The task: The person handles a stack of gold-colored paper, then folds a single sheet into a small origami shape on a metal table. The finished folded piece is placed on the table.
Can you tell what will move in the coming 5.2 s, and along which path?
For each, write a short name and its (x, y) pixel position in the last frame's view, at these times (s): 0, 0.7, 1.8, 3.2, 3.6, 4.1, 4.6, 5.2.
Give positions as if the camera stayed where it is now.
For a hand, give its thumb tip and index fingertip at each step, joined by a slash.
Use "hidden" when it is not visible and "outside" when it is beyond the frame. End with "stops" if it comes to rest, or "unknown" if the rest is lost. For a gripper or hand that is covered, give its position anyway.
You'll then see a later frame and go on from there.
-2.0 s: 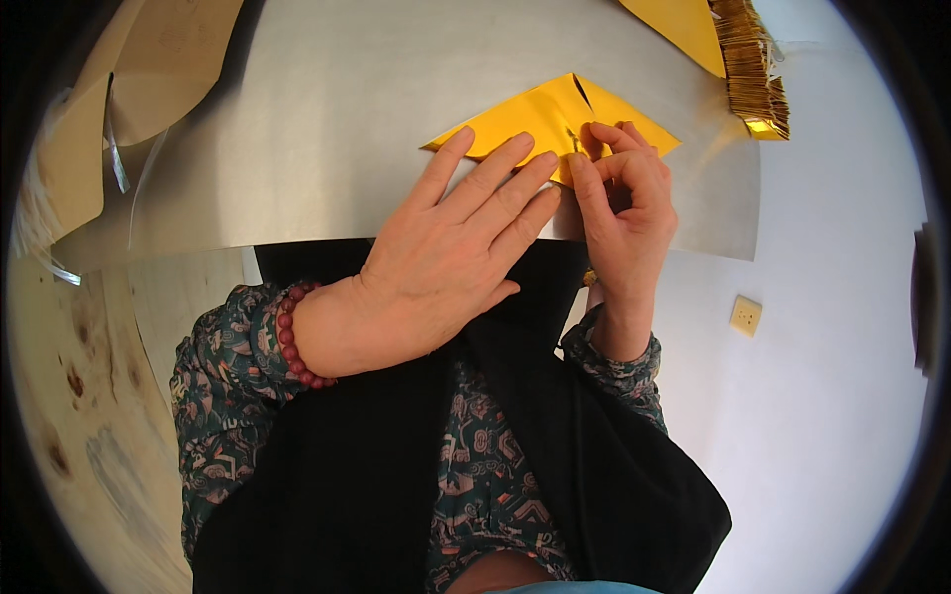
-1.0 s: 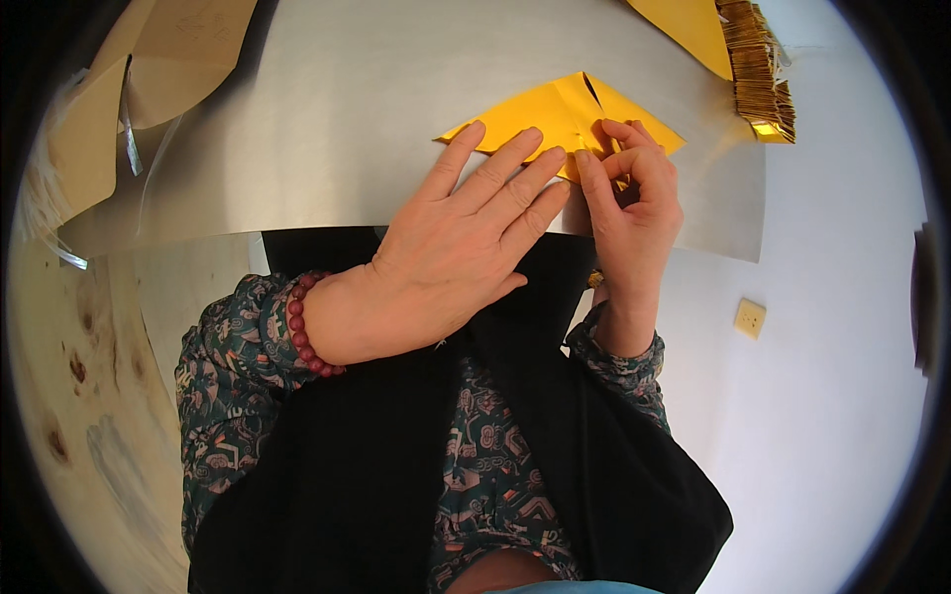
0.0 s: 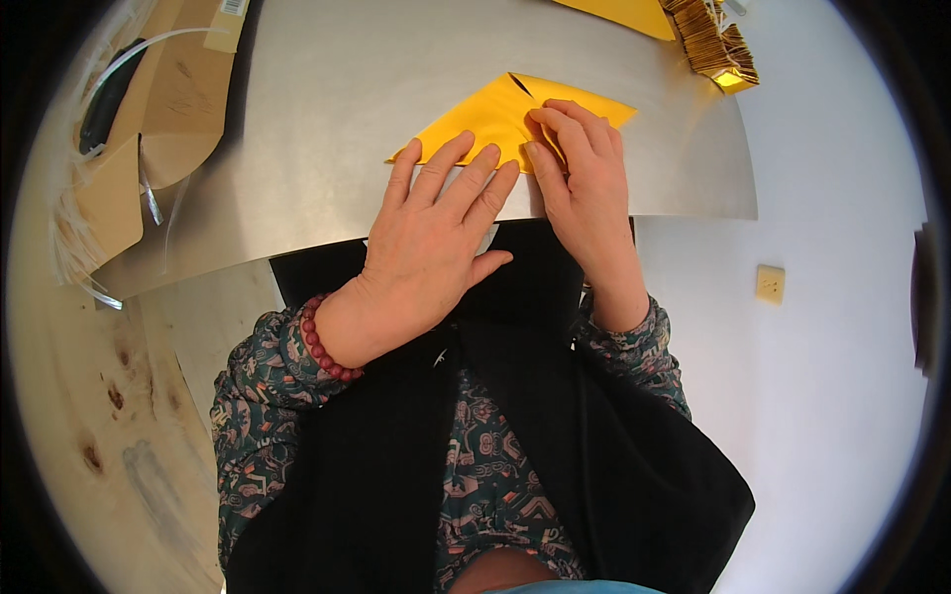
folded gold paper sheet: (508, 120) (514, 92) (528, 153) (534, 126) (532, 131) (531, 139) (500, 118) (492, 107)
left hand: (489, 253)/(515, 167) (453, 197)/(459, 124) (459, 169)/(472, 157) (523, 170)/(501, 122) (523, 167)/(506, 119) (543, 181)/(534, 124) (444, 176)/(448, 104) (439, 142)/(442, 99)
right hand: (534, 148)/(541, 115) (535, 114)/(537, 79) (580, 167)/(571, 136) (639, 170)/(637, 139) (564, 128)/(557, 93) (545, 110)/(539, 82) (525, 89)/(519, 63) (515, 92)/(515, 57)

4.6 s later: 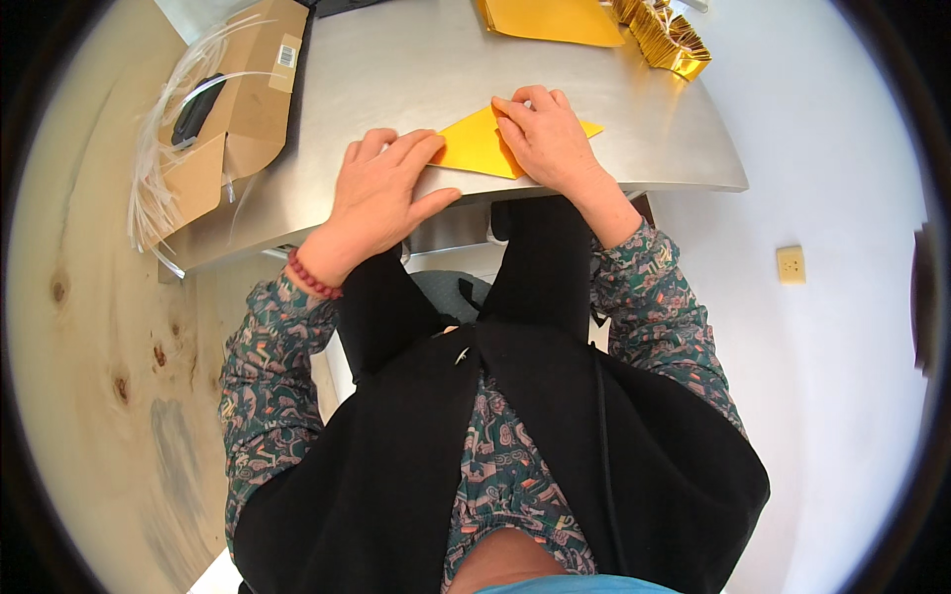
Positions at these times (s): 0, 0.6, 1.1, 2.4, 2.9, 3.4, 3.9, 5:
folded gold paper sheet: (484, 144) (477, 137) (486, 152) (493, 156) stops
left hand: (445, 190)/(440, 136) (440, 167)/(438, 136) (453, 194)/(445, 149) (489, 239)/(470, 173) unknown
right hand: (502, 121)/(495, 103) (494, 124)/(489, 99) (527, 180)/(519, 165) (502, 136)/(514, 117) (497, 137)/(510, 118) (496, 139)/(510, 118) (494, 139)/(510, 120) (516, 130)/(517, 120)

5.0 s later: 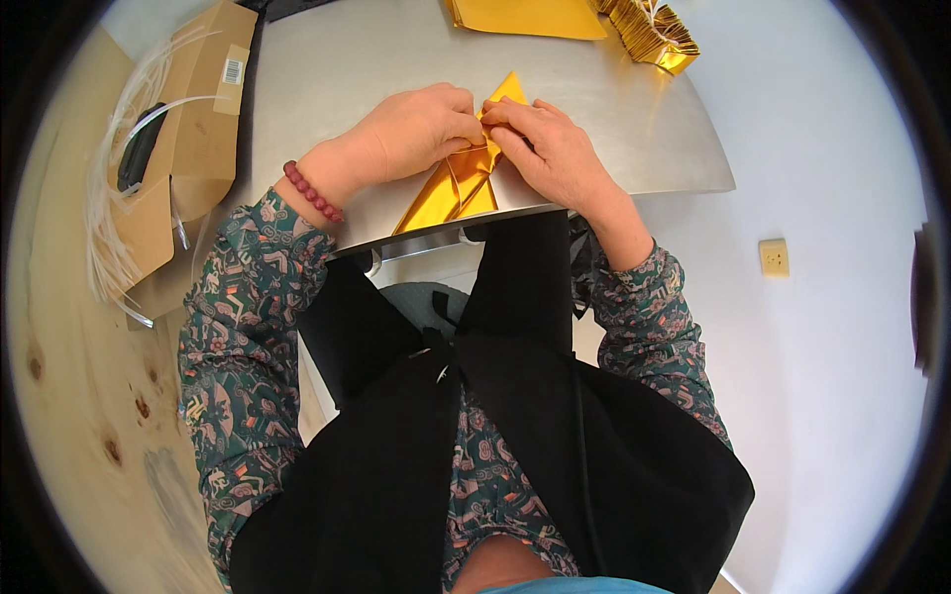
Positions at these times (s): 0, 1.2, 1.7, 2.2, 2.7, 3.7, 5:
folded gold paper sheet: (470, 165) (477, 165) (476, 160) (480, 161) (480, 176) (487, 151) (497, 152)
left hand: (465, 143)/(472, 138) (463, 139)/(483, 123) (465, 142)/(485, 121) (466, 147)/(485, 119) (461, 200)/(467, 137) (457, 171)/(464, 139) (469, 171)/(487, 132)
right hand: (491, 139)/(492, 124) (502, 219)/(500, 159) (514, 170)/(512, 135) (491, 252)/(480, 214) (504, 231)/(495, 209) (512, 186)/(526, 190) (525, 246)/(519, 215)

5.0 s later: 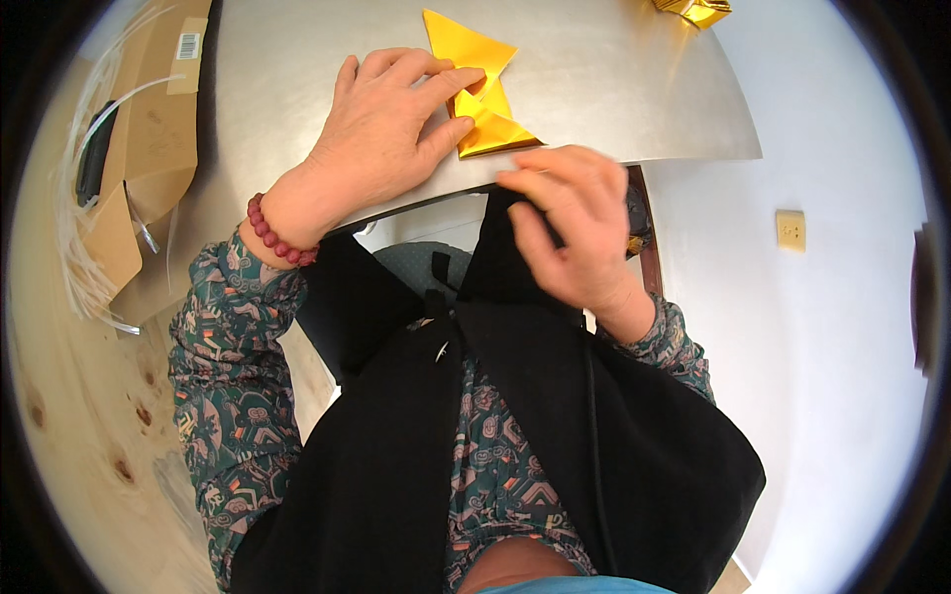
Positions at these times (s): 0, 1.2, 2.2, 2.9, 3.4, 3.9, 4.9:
folded gold paper sheet: (484, 94) (482, 96) (478, 93) (476, 91) (475, 92) (474, 97) (481, 140)
left hand: (452, 117)/(471, 72) (449, 109)/(467, 67) (444, 109)/(450, 85) (452, 138)/(445, 74) (452, 145)/(447, 77) (447, 142)/(438, 90) (443, 149)/(460, 159)
right hand: (522, 201)/(512, 167) (487, 222)/(477, 158) (482, 222)/(472, 159) (478, 228)/(468, 162) (487, 222)/(470, 164) (560, 204)/(519, 159) (513, 216)/(523, 166)

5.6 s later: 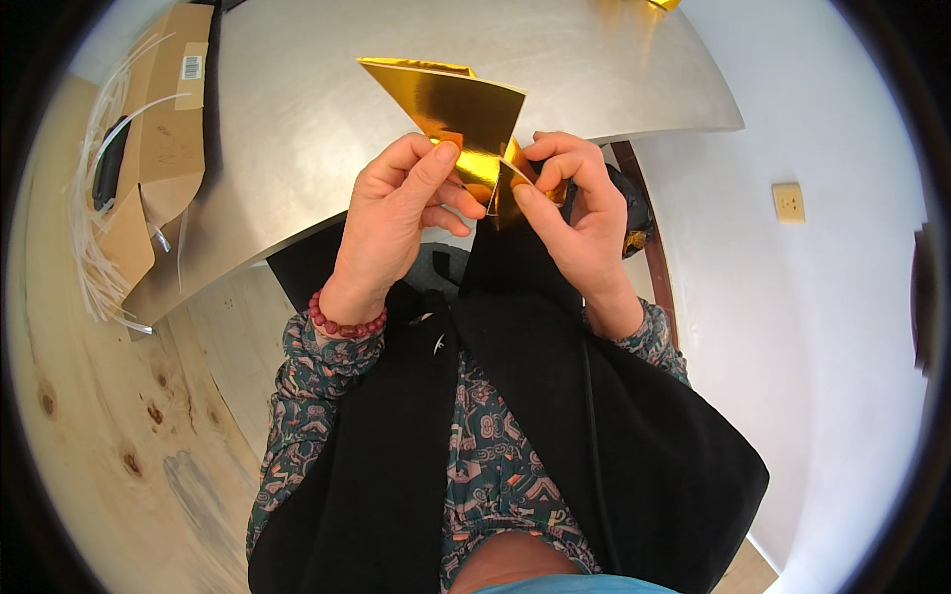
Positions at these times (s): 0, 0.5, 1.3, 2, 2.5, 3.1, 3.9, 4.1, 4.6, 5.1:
folded gold paper sheet: (475, 140) (476, 144) (482, 174) (480, 125) (498, 143) (510, 148) (500, 145) (500, 144) (503, 153) (500, 126)
left hand: (437, 143)/(458, 154) (448, 150)/(462, 161) (439, 163)/(471, 139) (451, 122)/(467, 103) (471, 136)/(480, 114) (478, 148)/(488, 122) (472, 157)/(478, 109) (472, 161)/(479, 111) (481, 163)/(487, 121) (468, 156)/(482, 124)
right hand: (513, 190)/(538, 185) (506, 206)/(516, 186) (562, 145)/(528, 104) (507, 148)/(499, 125) (510, 116)/(498, 77) (521, 105)/(509, 73) (529, 204)/(531, 157) (527, 203)/(528, 157) (530, 201)/(526, 170) (522, 167)/(528, 158)

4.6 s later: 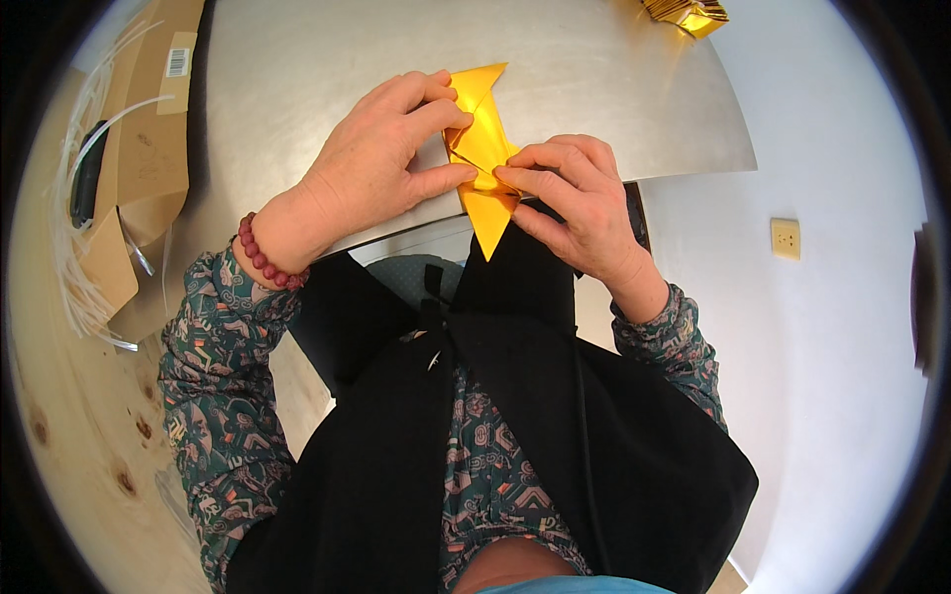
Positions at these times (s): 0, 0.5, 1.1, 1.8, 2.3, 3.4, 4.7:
folded gold paper sheet: (481, 153) (476, 123) (474, 121) (465, 119) (457, 60) (457, 64) (476, 88)
left hand: (458, 166)/(462, 119) (443, 159)/(457, 122) (448, 135)/(445, 104) (449, 143)/(441, 70) (467, 69)/(441, 40) (450, 67)/(452, 52) (465, 95)/(466, 58)
right hand: (515, 206)/(506, 171) (501, 166)/(509, 157) (492, 145)/(523, 148) (498, 149)/(529, 151) (522, 86)/(518, 57) (495, 104)/(494, 127) (526, 91)/(520, 114)

